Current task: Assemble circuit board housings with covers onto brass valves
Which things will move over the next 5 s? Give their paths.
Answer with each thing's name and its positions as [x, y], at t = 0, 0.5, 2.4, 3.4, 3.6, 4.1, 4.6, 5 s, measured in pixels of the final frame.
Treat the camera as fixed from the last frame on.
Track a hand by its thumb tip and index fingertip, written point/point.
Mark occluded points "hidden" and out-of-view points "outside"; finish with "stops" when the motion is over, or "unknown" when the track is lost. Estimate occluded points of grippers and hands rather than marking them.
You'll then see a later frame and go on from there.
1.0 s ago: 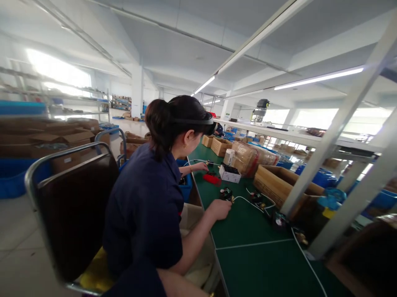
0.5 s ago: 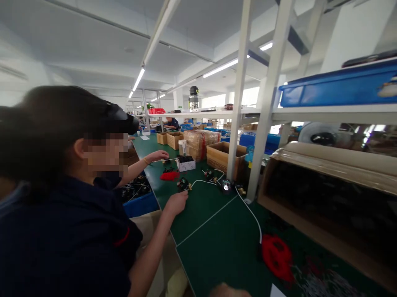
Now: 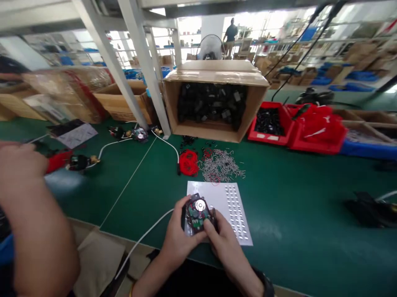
black circuit board housing with brass valve and white cable: [198, 214] [188, 218] [217, 222] [226, 208] [227, 208] [227, 208] [228, 207] [215, 202]
black tweezers: hidden [281, 239] [246, 209] [255, 189] [256, 189] [255, 189] [255, 189] [259, 192]
left hand: [205, 226]/[189, 197] [194, 228]/[189, 200] [228, 232]/[225, 208] [234, 208]/[229, 187] [233, 208]/[229, 186] [234, 209]/[231, 187] [235, 208]/[232, 187] [221, 216]/[212, 189]
right hand: [205, 219]/[203, 210] [287, 213]/[252, 218] [242, 228]/[236, 210] [238, 181]/[237, 187] [237, 182]/[237, 188] [238, 181]/[238, 187] [238, 183]/[238, 188] [241, 185]/[244, 188]

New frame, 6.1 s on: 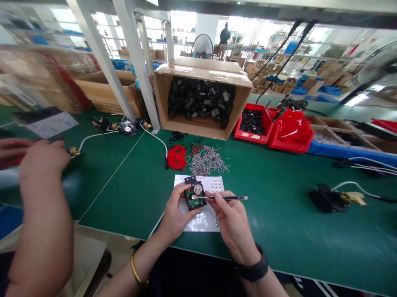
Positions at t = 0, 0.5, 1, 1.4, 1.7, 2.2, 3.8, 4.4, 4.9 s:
black circuit board housing with brass valve and white cable: [195, 195] [195, 195] [194, 195] [194, 195] [194, 195] [194, 194] hidden [196, 200] [212, 208]
black plastic cover: hidden hidden hidden hidden hidden hidden [220, 140] [262, 185] [226, 205]
black tweezers: [226, 198] [226, 195] [226, 195] [225, 194] [225, 193] [224, 192] [234, 133] hidden hidden
right hand: [217, 194]/[218, 197] [216, 192]/[218, 195] [214, 192]/[216, 195] [215, 190]/[217, 194] [213, 190]/[214, 193] [212, 190]/[213, 193] [224, 133]/[226, 133] [257, 184]/[264, 178] [228, 194]/[219, 193]

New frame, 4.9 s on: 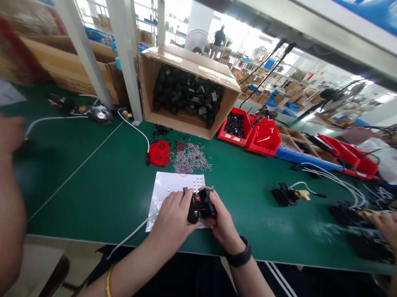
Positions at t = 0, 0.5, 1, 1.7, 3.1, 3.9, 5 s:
black circuit board housing with brass valve and white cable: [192, 206] [190, 207] [185, 206] [174, 201] [185, 195] stops
black plastic cover: [207, 203] [202, 205] [192, 204] [174, 201] [185, 201] stops
black tweezers: hidden hidden hidden [194, 203] [210, 163] [204, 180] [213, 168]
left hand: [196, 221]/[193, 192] [198, 223]/[192, 191] [193, 221]/[192, 191] [177, 187]/[176, 181] [190, 155]/[187, 152] [167, 181]/[166, 179] [172, 189]/[181, 191]
right hand: [210, 193]/[202, 192] [205, 197]/[196, 192] [192, 204]/[191, 190] [176, 209]/[178, 201] [209, 168]/[209, 172] [199, 186]/[196, 183] [212, 175]/[211, 176]

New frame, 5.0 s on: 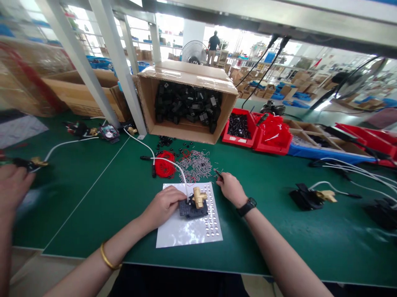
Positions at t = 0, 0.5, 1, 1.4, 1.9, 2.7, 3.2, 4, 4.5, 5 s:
black tweezers: [220, 175] [230, 202] [222, 213] [213, 216] [213, 222] [216, 230] [210, 204] stops
left hand: [179, 202]/[189, 203] [181, 171]/[184, 174] [181, 171]/[183, 173] [175, 213]/[176, 210] [187, 228]/[191, 227] [189, 219]/[188, 224] [189, 224]/[182, 209] [192, 221]/[187, 220] [188, 233]/[190, 231] [192, 229]/[195, 231]
right hand: [219, 182]/[219, 184] [216, 204]/[215, 203] [212, 214]/[211, 215] [213, 217]/[210, 220] [213, 220]/[208, 223] [214, 228]/[206, 220] [203, 220]/[198, 188] [202, 221]/[198, 196] [201, 220]/[198, 196] [200, 216]/[200, 193]

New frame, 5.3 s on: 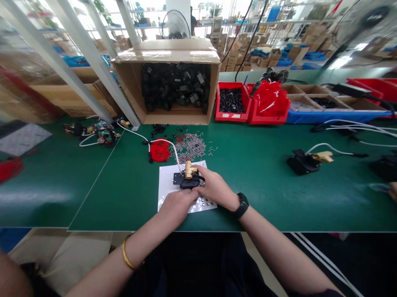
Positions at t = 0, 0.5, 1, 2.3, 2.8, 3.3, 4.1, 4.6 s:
black circuit board housing with brass valve and white cable: [188, 178] [188, 179] [188, 180] [278, 160] [275, 156] stops
black circuit board housing with brass valve and white cable: [105, 132] [105, 132] [105, 132] [105, 132] [99, 131] [89, 177] [176, 200] [155, 185]
black plastic cover: [189, 184] [189, 184] [188, 185] [276, 166] [274, 160] stops
black tweezers: [200, 177] [199, 177] [198, 177] hidden hidden [227, 185] [190, 201] [200, 204]
left hand: [193, 200]/[197, 202] [171, 190]/[173, 189] [180, 189]/[182, 191] [247, 133]/[245, 106] [113, 138]/[89, 131] [101, 182]/[85, 166] [180, 219]/[164, 184] [142, 183]/[159, 180]
right hand: [196, 188]/[190, 167] [195, 189]/[191, 168] [196, 188]/[191, 169] [267, 165]/[280, 159] unknown

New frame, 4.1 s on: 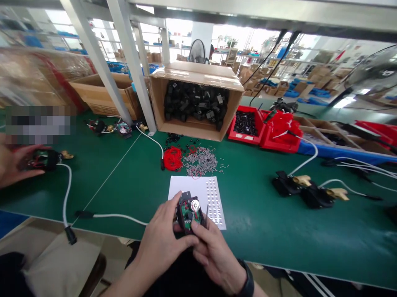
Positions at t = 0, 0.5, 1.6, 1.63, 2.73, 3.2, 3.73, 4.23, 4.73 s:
black circuit board housing with brass valve and white cable: [190, 214] [174, 195] [202, 199] [202, 198] hidden hidden hidden [197, 196] [196, 194]
black tweezers: [206, 218] [209, 223] [231, 184] [232, 184] [229, 184] [239, 192] [259, 205] [227, 202] [226, 201]
left hand: [191, 236]/[180, 195] [165, 191]/[175, 190] [208, 200]/[208, 181] [209, 200]/[208, 181] unknown
right hand: [193, 220]/[191, 214] [216, 219]/[208, 204] [218, 177]/[219, 182] [218, 177]/[219, 182] [217, 178]/[221, 180] unknown

